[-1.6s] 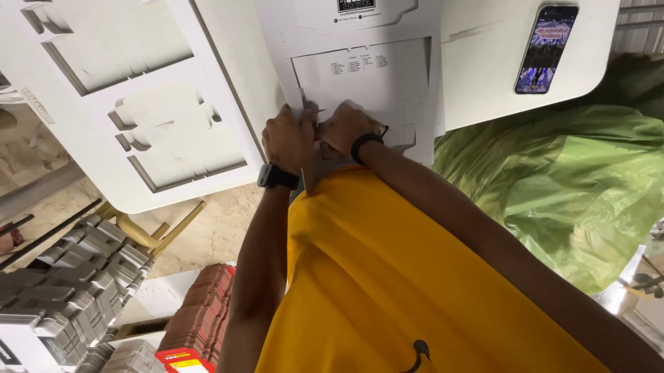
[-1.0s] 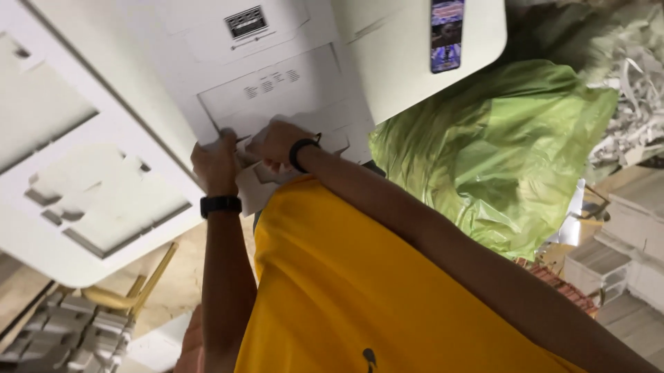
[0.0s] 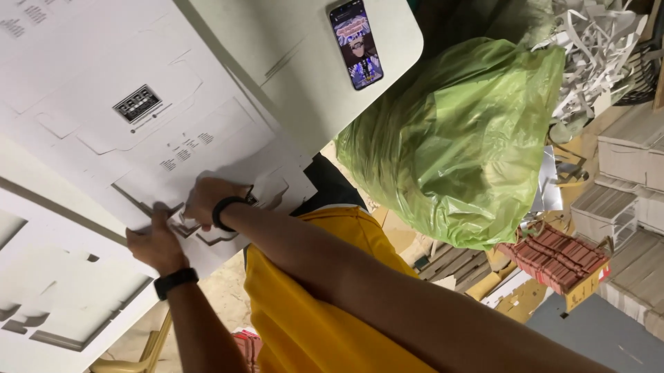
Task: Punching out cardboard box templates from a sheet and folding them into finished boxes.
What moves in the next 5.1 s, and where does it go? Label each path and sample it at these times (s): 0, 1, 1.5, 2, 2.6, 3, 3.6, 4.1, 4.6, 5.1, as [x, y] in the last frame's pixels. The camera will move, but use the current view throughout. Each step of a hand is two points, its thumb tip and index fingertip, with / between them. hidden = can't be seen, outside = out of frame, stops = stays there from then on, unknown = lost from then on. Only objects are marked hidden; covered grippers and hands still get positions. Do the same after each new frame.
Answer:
large white die-cut cardboard sheets: [150, 119] [152, 116] [155, 120] [161, 126] [172, 134] stops
left hand: [165, 206]/[135, 218] [193, 213]/[178, 221] [197, 219]/[178, 225] [200, 222]/[180, 226] stops
right hand: [189, 213]/[196, 221] [356, 38]/[358, 30] [369, 40]/[368, 8] [396, 64]/[394, 34] [394, 61]/[397, 34] [393, 59]/[397, 35] [386, 60]/[394, 36] [377, 65]/[391, 37] [364, 57]/[372, 26] [370, 60]/[375, 43]

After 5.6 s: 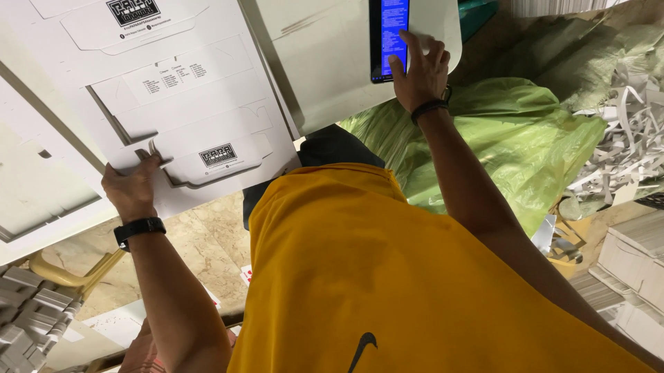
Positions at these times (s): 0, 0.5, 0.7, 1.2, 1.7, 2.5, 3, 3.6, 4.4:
large white die-cut cardboard sheets: [159, 57] [158, 58] [159, 59] [159, 60] [160, 59] [161, 64] [162, 65] [162, 65] [165, 69]
right hand: [392, 57]/[401, 34] [395, 59]/[402, 41] [396, 60]/[402, 42] [416, 66]/[403, 45] [416, 69]/[401, 58] [388, 70]/[410, 45] [401, 67]/[416, 45] [401, 66]/[415, 46] [406, 61]/[420, 41]

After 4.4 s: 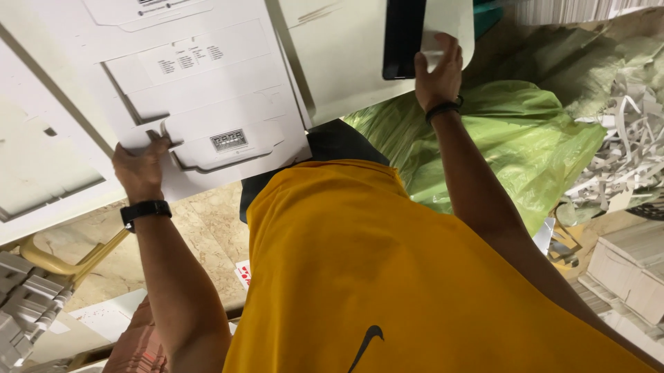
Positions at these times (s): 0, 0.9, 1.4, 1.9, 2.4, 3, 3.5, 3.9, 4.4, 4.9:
large white die-cut cardboard sheets: [182, 50] [169, 41] [164, 18] [158, 12] [151, 10] [150, 8] [159, 7] stops
left hand: [169, 139]/[149, 133] [161, 139]/[138, 145] [156, 149]/[123, 150] [146, 154]/[117, 151] [152, 147]/[135, 140] [153, 149]/[135, 139] [158, 143]/[139, 139] [158, 135]/[143, 146] [154, 136]/[150, 142] [163, 136]/[145, 138]
right hand: [420, 56]/[437, 36] [157, 165]/[185, 170] [176, 156]/[196, 147] [170, 164]/[187, 157] [172, 160]/[180, 161] [173, 153]/[186, 163] [376, 107]/[375, 97] [411, 105]/[407, 68] [408, 99]/[403, 62] [357, 105]/[360, 103]

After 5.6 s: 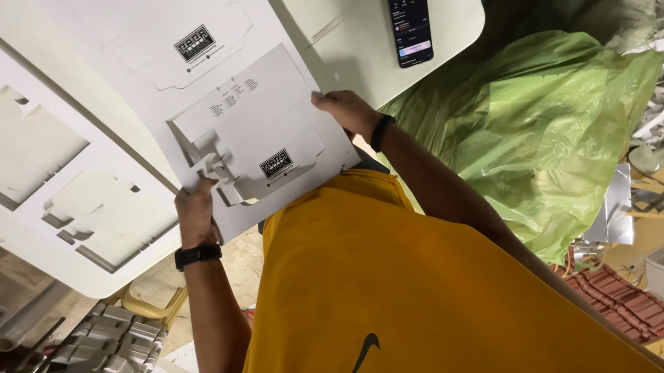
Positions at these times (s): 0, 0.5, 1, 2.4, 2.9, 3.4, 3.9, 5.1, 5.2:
left hand: [217, 180]/[210, 179] [217, 125]/[159, 121] [270, 82]/[183, 62] [301, 100]/[206, 63] [313, 122]/[231, 75] [315, 123]/[231, 74] [322, 120]/[234, 76] [308, 122]/[238, 73] [297, 134]/[243, 78]
right hand: [315, 101]/[319, 112] [292, 94]/[300, 97] [285, 93]/[303, 103] [305, 114]/[313, 108] [316, 110]/[321, 103] [315, 108]/[321, 106] [316, 109]/[320, 111] [295, 121]/[327, 127] [277, 130]/[318, 137]

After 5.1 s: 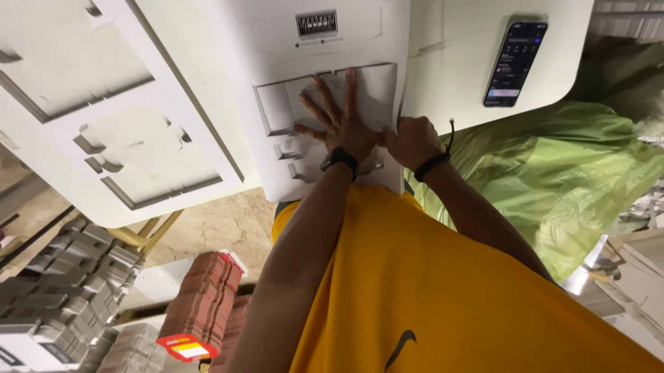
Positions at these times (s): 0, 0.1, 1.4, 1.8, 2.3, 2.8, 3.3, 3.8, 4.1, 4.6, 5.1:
large white die-cut cardboard sheets: [322, 57] [316, 56] [313, 45] [316, 60] [304, 27] [317, 28] stops
stack of white box blanks: hidden hidden [328, 118] [332, 115] [343, 139] [328, 163] [311, 190] [369, 208] [364, 191] [403, 204] [449, 251]
white box blanks with grey backs: hidden hidden hidden hidden [419, 197] [423, 241] [382, 213] [560, 327] outside outside [582, 294]
left hand: [389, 134]/[347, 69] [371, 140]/[347, 74] [352, 198]/[355, 175] [361, 196]/[357, 171] [362, 189]/[352, 158] [389, 239]/[415, 200] [318, 227]/[325, 205] [329, 208]/[328, 179] [327, 206]/[326, 176] [398, 226]/[340, 202] [451, 281]/[408, 255]
right hand: [377, 129]/[400, 141] [360, 134]/[390, 149] [435, 132]/[411, 137] [360, 162]/[358, 160] [431, 229]/[440, 223] [451, 285]/[470, 267] [431, 235]/[456, 227] [560, 353]/[585, 362] outside/[569, 365] [554, 336]/[571, 339] [578, 322]/[598, 339]

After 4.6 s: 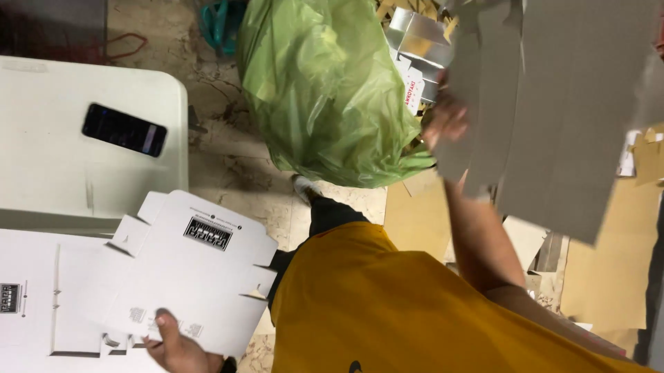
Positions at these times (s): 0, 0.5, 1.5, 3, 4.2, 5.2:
large white die-cut cardboard sheets: [31, 298] [31, 298] [31, 298] [31, 298] [31, 298] [45, 294]
stack of white box blanks: [189, 275] [232, 255] [233, 315] outside hidden hidden
white box blanks with grey backs: [545, 114] [469, 49] hidden hidden hidden hidden
left hand: [157, 311]/[145, 342] [221, 285]/[198, 309] [218, 367]/[207, 348] [191, 285]/[170, 294] [201, 287]/[177, 294] [165, 312]/[145, 313]
right hand: [466, 121]/[465, 106] [513, 58]/[544, 36] [369, 19]/[369, 3] outside [164, 144]/[141, 137] [160, 141]/[147, 136]

